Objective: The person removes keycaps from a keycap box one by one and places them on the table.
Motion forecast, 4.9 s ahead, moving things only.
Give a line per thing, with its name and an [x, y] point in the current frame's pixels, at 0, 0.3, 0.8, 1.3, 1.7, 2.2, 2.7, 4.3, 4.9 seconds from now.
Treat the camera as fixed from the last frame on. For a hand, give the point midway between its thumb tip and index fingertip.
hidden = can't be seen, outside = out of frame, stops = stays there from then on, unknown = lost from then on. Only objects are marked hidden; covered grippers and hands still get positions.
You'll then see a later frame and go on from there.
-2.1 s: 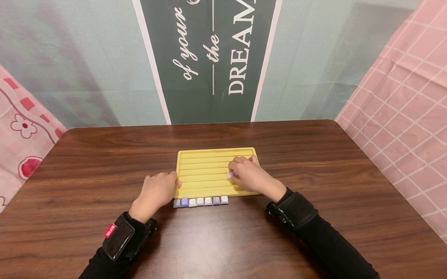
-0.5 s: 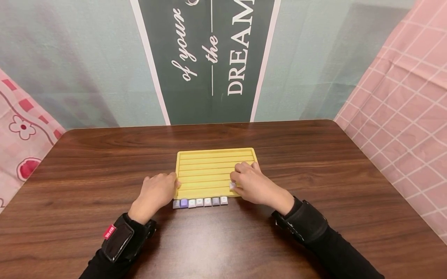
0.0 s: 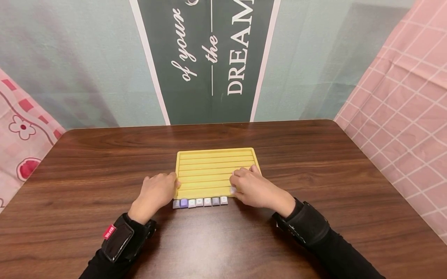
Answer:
white keycap: [233, 190] [233, 192] [232, 195] [232, 198] [232, 200] [232, 200] [231, 200] hidden [231, 200]
right hand: [239, 194] [239, 196] [239, 199] [239, 201] stops

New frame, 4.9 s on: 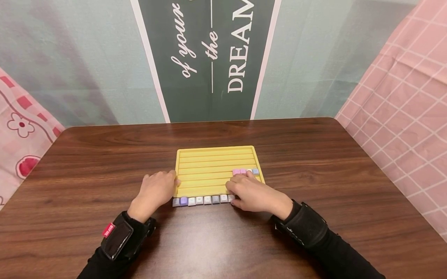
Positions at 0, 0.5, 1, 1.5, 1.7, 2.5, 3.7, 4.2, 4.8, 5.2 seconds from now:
right hand: [238, 201] [238, 201] [238, 201] [239, 199] [240, 198] [238, 183] [242, 177] stops

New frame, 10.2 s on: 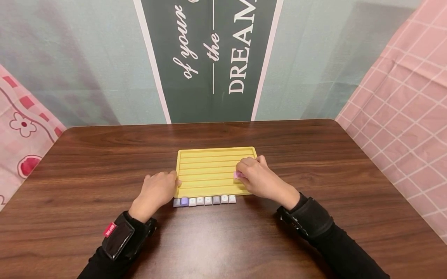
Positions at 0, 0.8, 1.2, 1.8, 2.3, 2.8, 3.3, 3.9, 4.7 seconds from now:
pink keycap: [237, 175] [239, 182] [239, 186] [240, 190] [240, 193] [240, 198] stops
right hand: [243, 180] [245, 187] [245, 191] [247, 195] [247, 197] [247, 202] stops

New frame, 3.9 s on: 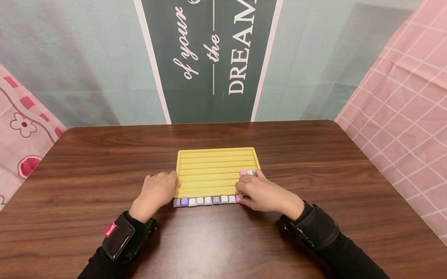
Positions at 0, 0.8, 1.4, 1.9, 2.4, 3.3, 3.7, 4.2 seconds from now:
right hand: [247, 201] [247, 202] [246, 199] [245, 192] [246, 184] [247, 178] stops

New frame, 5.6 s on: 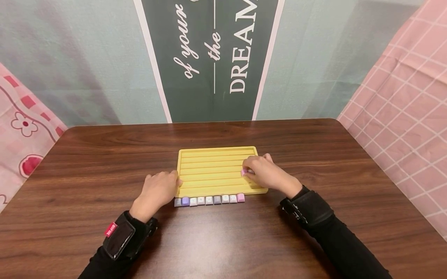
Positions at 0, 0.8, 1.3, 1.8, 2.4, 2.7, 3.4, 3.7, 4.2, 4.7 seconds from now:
pink keycap: [244, 172] [244, 172] [244, 172] [244, 172] [245, 172] [245, 172] [246, 175] [246, 178] [247, 183] [248, 188]
right hand: [249, 176] [249, 176] [249, 176] [248, 176] [249, 176] [250, 177] [251, 180] [251, 184] [252, 190] [255, 194]

